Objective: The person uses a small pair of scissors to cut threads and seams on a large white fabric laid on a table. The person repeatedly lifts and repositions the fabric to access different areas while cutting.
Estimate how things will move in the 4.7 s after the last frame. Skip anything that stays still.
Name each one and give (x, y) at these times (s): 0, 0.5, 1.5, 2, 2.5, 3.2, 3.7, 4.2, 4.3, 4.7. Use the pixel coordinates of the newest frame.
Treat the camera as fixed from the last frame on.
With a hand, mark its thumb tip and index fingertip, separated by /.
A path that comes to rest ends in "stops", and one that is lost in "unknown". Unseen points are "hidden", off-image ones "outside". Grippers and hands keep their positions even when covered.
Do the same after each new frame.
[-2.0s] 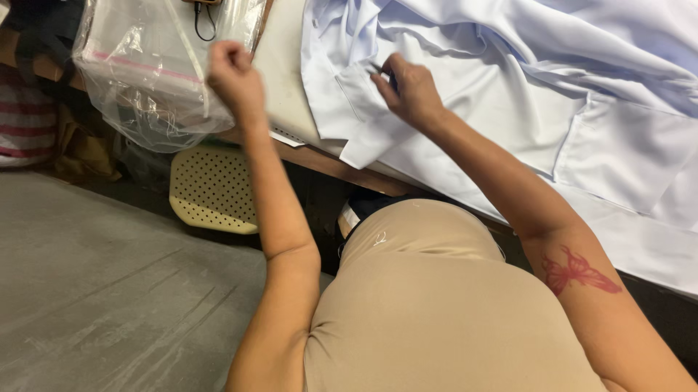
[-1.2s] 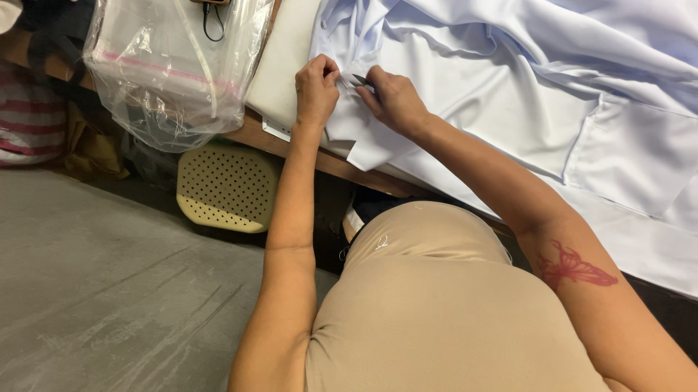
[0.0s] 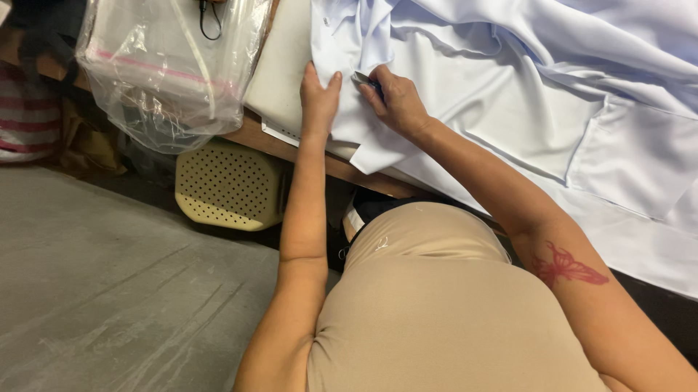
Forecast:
small blue-handled thread scissors: (370, 82) (371, 78) (462, 48) (446, 74) (417, 86) (425, 79) (416, 97) (411, 110) (407, 112) (465, 130)
left hand: (345, 72)/(335, 60) (338, 74)/(333, 56) (341, 81)/(327, 43) (344, 79)/(339, 76) (390, 86)/(396, 80) (390, 91)/(386, 89) (389, 102)/(391, 99) (380, 118)/(380, 118) (374, 112)/(373, 114) (338, 76)/(362, 67)
right hand: (362, 86)/(373, 80) (365, 81)/(376, 79) (453, 59)/(460, 51) (425, 63)/(427, 61) (407, 90)/(409, 89) (425, 83)/(420, 90) (409, 102)/(413, 102) (405, 115)/(409, 119) (404, 113)/(408, 117) (449, 142)/(465, 129)

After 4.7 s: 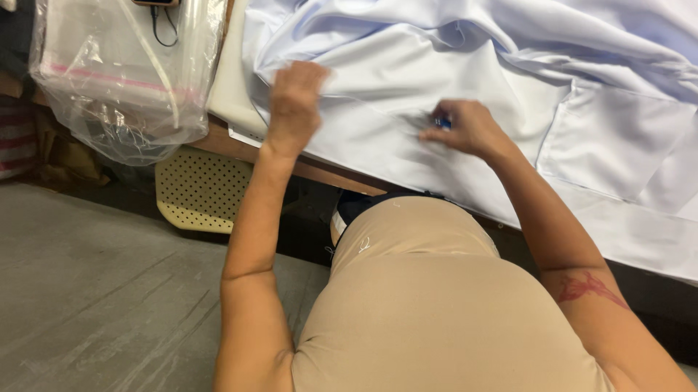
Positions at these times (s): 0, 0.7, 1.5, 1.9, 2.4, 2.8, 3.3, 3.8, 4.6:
large white fabric garment with pocket: (515, 93) (510, 81) (431, 104) (441, 92) (430, 85) (456, 84) (445, 96) (444, 108) (450, 101)
small blue-handled thread scissors: (438, 121) (441, 168) (634, 229) (682, 247) (695, 313) (682, 289) (491, 157) (490, 203) (500, 130)
left hand: (304, 78)/(326, 67) (271, 122)/(276, 124) (188, 76)/(186, 62) (275, 103)/(245, 73) (315, 134)/(314, 104) (258, 95)/(255, 94) (398, 152)/(403, 151) (388, 184)/(399, 180) (468, 151)/(477, 126)
right hand: (423, 135)/(439, 120) (447, 174)/(440, 144) (619, 242)/(634, 218) (674, 253)/(692, 259) (694, 298)/(691, 300) (667, 287)/(682, 295) (478, 158)/(487, 151) (492, 203)/(487, 190) (486, 142)/(481, 138)

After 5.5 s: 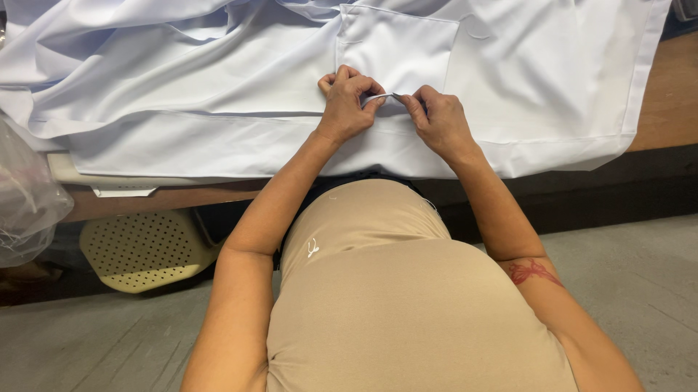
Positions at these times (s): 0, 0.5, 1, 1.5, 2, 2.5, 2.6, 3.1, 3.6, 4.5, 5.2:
small blue-handled thread scissors: (402, 99) (404, 100) (402, 98) (396, 99) (413, 99) (402, 91) (391, 73) (381, 103) (385, 92) (382, 13) (377, 54)
left hand: (384, 103)/(383, 101) (384, 104)/(383, 102) (385, 103)/(384, 102) (385, 103)/(384, 101) (344, 110)/(360, 81) (343, 107)/(343, 96) (347, 102)/(348, 98) (345, 92)/(341, 93) (332, 73)/(330, 73) (292, 95)/(286, 95) (322, 125)/(339, 108)
right hand: (404, 98)/(415, 110) (405, 97)/(416, 109) (403, 97)/(414, 110) (398, 97)/(409, 107) (398, 122)/(408, 98) (396, 88)/(394, 82) (389, 78)/(384, 79) (371, 109)/(375, 104) (374, 92)/(377, 91) (377, 12)/(383, 16) (376, 64)/(380, 60)

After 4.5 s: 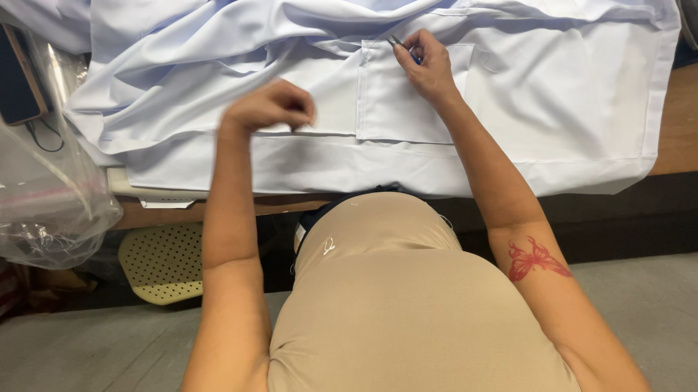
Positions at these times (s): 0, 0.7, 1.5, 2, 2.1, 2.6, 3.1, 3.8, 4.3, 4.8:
small blue-handled thread scissors: (402, 47) (396, 84) (383, 152) (384, 151) (383, 151) (384, 150) (378, 137) (386, 142) (387, 143) (371, 132)
left hand: (317, 121)/(312, 121) (343, 147)/(360, 133) (351, 140)/(349, 145) (355, 141)/(351, 145) (355, 140)/(351, 144) (355, 139)/(350, 144) (355, 140)/(351, 143) (353, 137)/(349, 141) (354, 138)/(351, 142) (360, 140)/(352, 142)
right hand: (397, 46)/(403, 49) (395, 92)/(399, 89) (371, 151)/(384, 153) (372, 148)/(383, 150) (372, 148)/(383, 151) (374, 145)/(383, 150) (366, 142)/(372, 135) (375, 141)/(386, 147) (375, 140)/(383, 148) (369, 136)/(370, 132)

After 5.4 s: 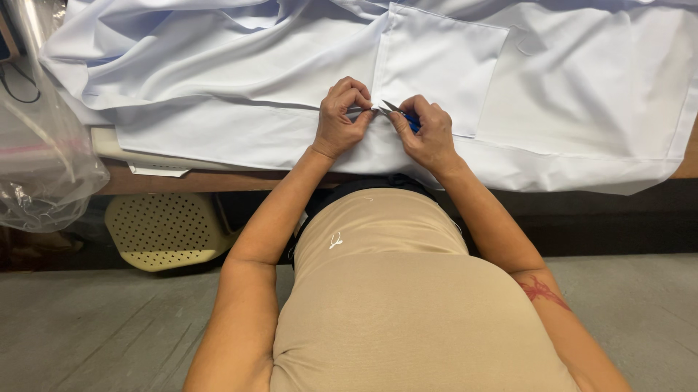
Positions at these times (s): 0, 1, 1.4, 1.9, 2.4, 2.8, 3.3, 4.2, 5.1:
small blue-handled thread scissors: (402, 115) (401, 114) (397, 114) (393, 113) (390, 106) (402, 99) (392, 107) (398, 88) (409, 89)
left hand: (373, 111)/(365, 113) (369, 105)/(367, 114) (368, 107)/(369, 114) (367, 106)/(370, 113) (374, 106)/(369, 100) (371, 102)/(363, 90) (372, 101)/(363, 93) (376, 111)/(377, 99) (382, 108)/(379, 77)
right hand: (387, 119)/(401, 113) (393, 110)/(398, 119) (389, 110)/(400, 120) (392, 107)/(401, 117) (381, 110)/(384, 106) (398, 99)/(404, 102) (387, 103)/(395, 111) (388, 94)/(388, 100) (398, 93)/(401, 91)

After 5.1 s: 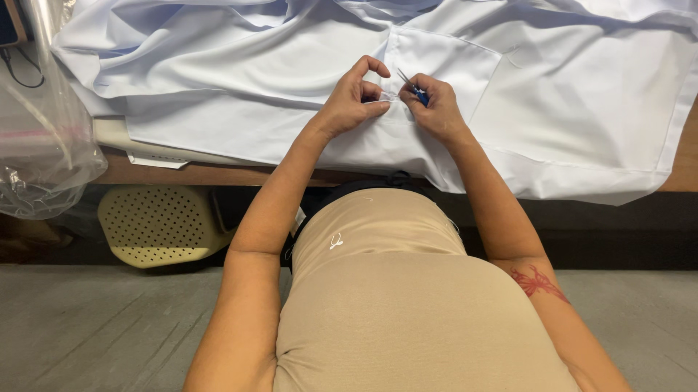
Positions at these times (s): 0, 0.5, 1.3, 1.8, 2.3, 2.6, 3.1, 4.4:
small blue-handled thread scissors: (416, 90) (434, 97) (432, 91) (414, 100) (412, 96) (419, 93) (445, 63) (407, 113)
left hand: (388, 108)/(387, 77) (391, 106)/(390, 75) (395, 105)/(391, 70) (394, 104)/(391, 69) (394, 103)/(392, 70) (391, 104)/(390, 69) (388, 109)/(385, 75) (389, 108)/(395, 100)
right hand: (404, 94)/(407, 93) (404, 103)/(418, 90) (408, 99)/(410, 100) (419, 91)/(419, 102) (415, 89)/(416, 101) (409, 96)/(409, 93) (421, 73)/(422, 78) (402, 116)/(417, 117)

